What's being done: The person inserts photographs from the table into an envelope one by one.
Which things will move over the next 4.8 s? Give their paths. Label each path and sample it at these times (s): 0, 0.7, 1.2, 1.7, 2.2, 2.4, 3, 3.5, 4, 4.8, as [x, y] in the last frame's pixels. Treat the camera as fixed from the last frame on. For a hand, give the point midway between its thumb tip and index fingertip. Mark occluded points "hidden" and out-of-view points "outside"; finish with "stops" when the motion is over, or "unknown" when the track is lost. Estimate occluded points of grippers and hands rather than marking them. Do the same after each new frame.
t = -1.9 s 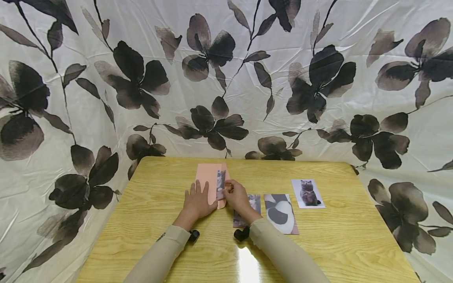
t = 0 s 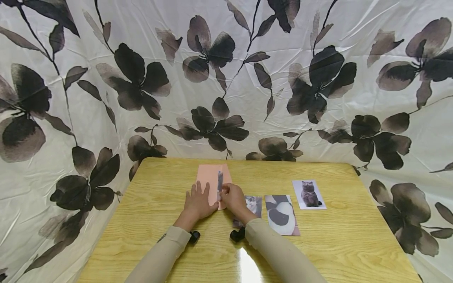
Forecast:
right hand: [215, 189] [213, 189] [211, 192] [212, 191] [217, 186] [222, 186] [238, 185] [253, 186] [264, 191] [280, 208]

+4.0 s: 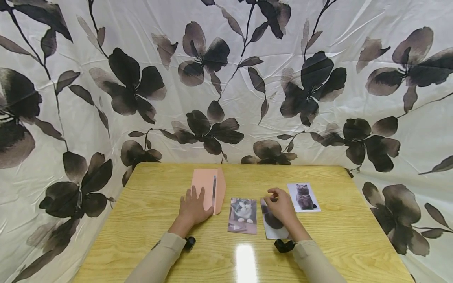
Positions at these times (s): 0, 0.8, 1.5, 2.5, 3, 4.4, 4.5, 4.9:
black-and-white cat close-up photograph: [273, 220] [273, 220] [277, 218] [275, 216] [278, 210] [273, 205] [271, 203] [263, 197]
right hand: [259, 194] [275, 211] [277, 223] [277, 221] [278, 216] [275, 203] [273, 202] [266, 197]

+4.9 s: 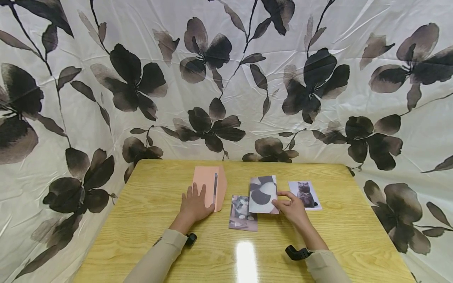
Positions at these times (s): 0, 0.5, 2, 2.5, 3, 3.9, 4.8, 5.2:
black-and-white cat close-up photograph: [263, 195] [255, 189] [231, 184] [227, 184] stops
right hand: [267, 196] [258, 190] [234, 186] [231, 185] [229, 183] stops

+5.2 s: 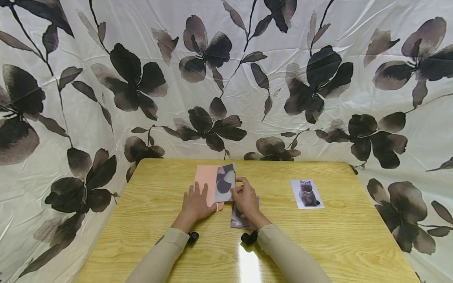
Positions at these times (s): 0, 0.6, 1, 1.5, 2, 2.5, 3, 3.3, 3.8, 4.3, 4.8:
right hand: [227, 183] [226, 182] [225, 182] [224, 182] [223, 182] [224, 185] [221, 184] [220, 185] [219, 185] stops

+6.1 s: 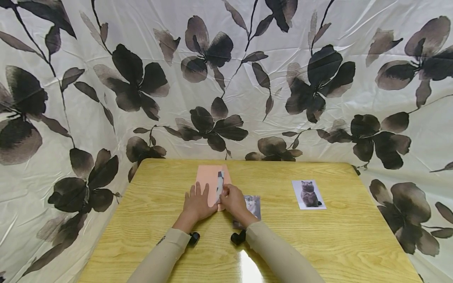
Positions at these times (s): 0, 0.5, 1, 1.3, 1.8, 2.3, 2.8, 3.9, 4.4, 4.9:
right hand: [216, 189] [214, 189] [214, 195] [215, 195] [214, 193] [212, 192] [211, 192] [225, 187] [240, 186] [255, 187]

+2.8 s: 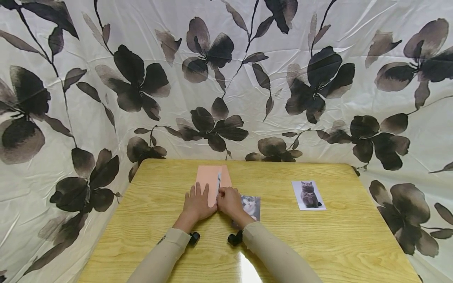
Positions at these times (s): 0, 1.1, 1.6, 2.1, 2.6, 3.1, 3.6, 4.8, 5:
right hand: [212, 192] [226, 187] [240, 186] [255, 187] [274, 188] [293, 189] [303, 190] [307, 197] [307, 197]

